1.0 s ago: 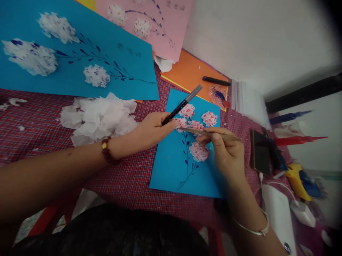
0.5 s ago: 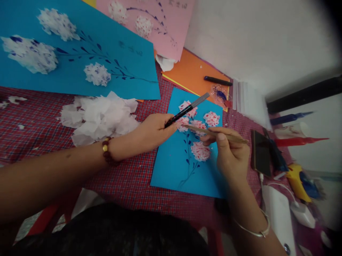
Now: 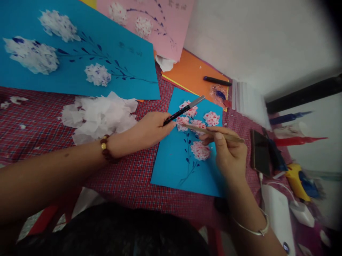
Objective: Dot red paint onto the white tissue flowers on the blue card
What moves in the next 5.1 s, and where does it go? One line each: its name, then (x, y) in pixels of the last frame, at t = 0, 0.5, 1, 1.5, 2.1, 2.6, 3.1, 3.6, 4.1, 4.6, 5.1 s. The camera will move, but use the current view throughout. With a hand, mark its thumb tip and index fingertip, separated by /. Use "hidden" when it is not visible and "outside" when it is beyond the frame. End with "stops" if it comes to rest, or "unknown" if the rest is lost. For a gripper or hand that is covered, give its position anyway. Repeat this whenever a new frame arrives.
black dotted pen with grey cap: (183, 111) (186, 116) (186, 115) (186, 116) (186, 119) stops
flat wooden craft stick: (213, 133) (214, 133) (212, 133) (212, 133) (220, 132) (222, 133) (221, 133) (220, 134) (222, 133) (218, 134) (223, 135)
right hand: (217, 134)/(208, 129) (219, 133)/(210, 130) (216, 135)/(207, 130) (219, 134)/(211, 130) (224, 132)/(216, 129) (225, 134)/(217, 129) (224, 134)/(216, 129) (224, 134)/(216, 130) (227, 134)/(218, 130) (224, 133)/(215, 131) (227, 134)/(218, 132)

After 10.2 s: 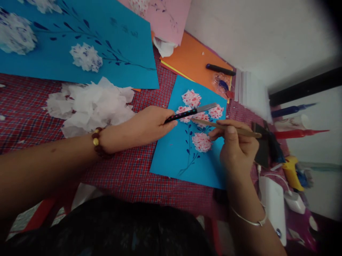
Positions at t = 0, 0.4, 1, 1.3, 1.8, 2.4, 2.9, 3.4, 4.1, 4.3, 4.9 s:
black dotted pen with grey cap: (190, 112) (190, 113) (190, 114) (190, 115) (188, 116) (176, 91) (174, 95) (178, 100) (180, 96) (180, 99) (187, 130)
flat wooden craft stick: (226, 128) (225, 129) (235, 129) (232, 128) (240, 129) (243, 131) (234, 131) (224, 129) (239, 128) (243, 131) (285, 129)
left hand: (176, 123)/(167, 128) (176, 123)/(167, 129) (176, 124)/(166, 129) (176, 124)/(165, 129) (177, 125)/(165, 129) (176, 110)/(169, 120) (176, 112)/(171, 123) (178, 115)/(172, 123) (181, 115)/(172, 124) (181, 119)/(173, 127) (179, 136)/(167, 139)
right hand: (232, 128)/(222, 122) (226, 127)/(217, 123) (236, 128)/(227, 123) (235, 128)/(225, 123) (244, 127)/(232, 124) (252, 126)/(232, 127) (233, 128)/(223, 130) (224, 126)/(211, 129) (250, 120)/(237, 126) (256, 121)/(240, 128) (281, 124)/(267, 124)

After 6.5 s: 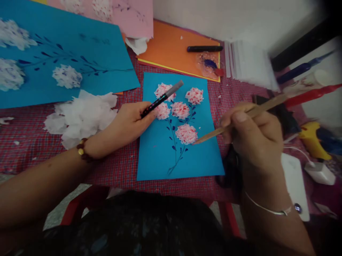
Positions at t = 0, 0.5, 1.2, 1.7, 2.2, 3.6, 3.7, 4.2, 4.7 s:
black dotted pen with grey cap: (161, 100) (166, 105) (166, 107) (167, 111) (167, 111) (161, 103) (162, 103) (154, 95) (158, 101)
flat wooden craft stick: (242, 119) (225, 123) (226, 125) (238, 120) (238, 122) (218, 111) (215, 113) (220, 83) (197, 83)
left hand: (158, 112)/(146, 121) (157, 116)/(146, 123) (157, 117)/(148, 124) (157, 121)/(145, 126) (156, 120)/(146, 125) (157, 113)/(147, 120) (157, 112)/(147, 121) (153, 108)/(144, 117) (153, 106)/(146, 118)
right hand: (236, 113)/(225, 128) (216, 119)/(210, 135) (216, 122)/(215, 142) (226, 117)/(219, 130) (224, 119)/(217, 133) (213, 110)/(205, 111) (210, 111)/(202, 112) (214, 82)/(207, 89) (188, 86)/(186, 90)

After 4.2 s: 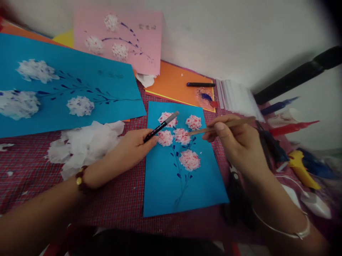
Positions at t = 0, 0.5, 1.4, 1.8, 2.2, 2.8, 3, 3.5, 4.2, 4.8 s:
black dotted pen with grey cap: (161, 127) (164, 132) (161, 132) (162, 132) (162, 132) (159, 126) (158, 124) (154, 128) (155, 128) (160, 129)
flat wooden craft stick: (221, 127) (201, 121) (206, 113) (205, 116) (202, 119) (204, 118) (212, 112) (228, 99) (239, 91) (203, 102)
right hand: (217, 126)/(210, 129) (193, 123)/(190, 125) (197, 120)/(192, 118) (196, 121)/(192, 122) (193, 125)/(189, 126) (199, 118)/(198, 132) (207, 107)/(203, 124) (220, 93)/(214, 110) (236, 85)/(233, 94) (194, 103)/(194, 120)

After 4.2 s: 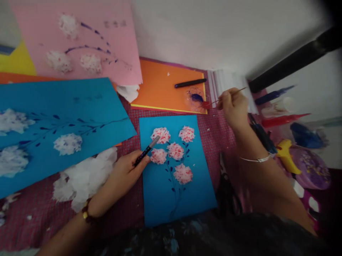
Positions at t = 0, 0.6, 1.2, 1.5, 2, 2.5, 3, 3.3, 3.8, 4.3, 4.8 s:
black dotted pen with grey cap: (146, 151) (151, 151) stops
flat wooden craft stick: (228, 96) (189, 126) (183, 127) (185, 126) (187, 125) (184, 129) (191, 122) (188, 128) (183, 130) (184, 132) (187, 129)
right hand: (225, 90)/(222, 98) (180, 129)/(182, 141) (174, 130)/(181, 143) (178, 128)/(182, 141) (179, 126)/(182, 138) (173, 133)/(181, 144) (183, 123)/(187, 137) (180, 130)/(186, 141) (174, 133)/(182, 145) (177, 134)/(185, 146) (179, 132)/(185, 144)

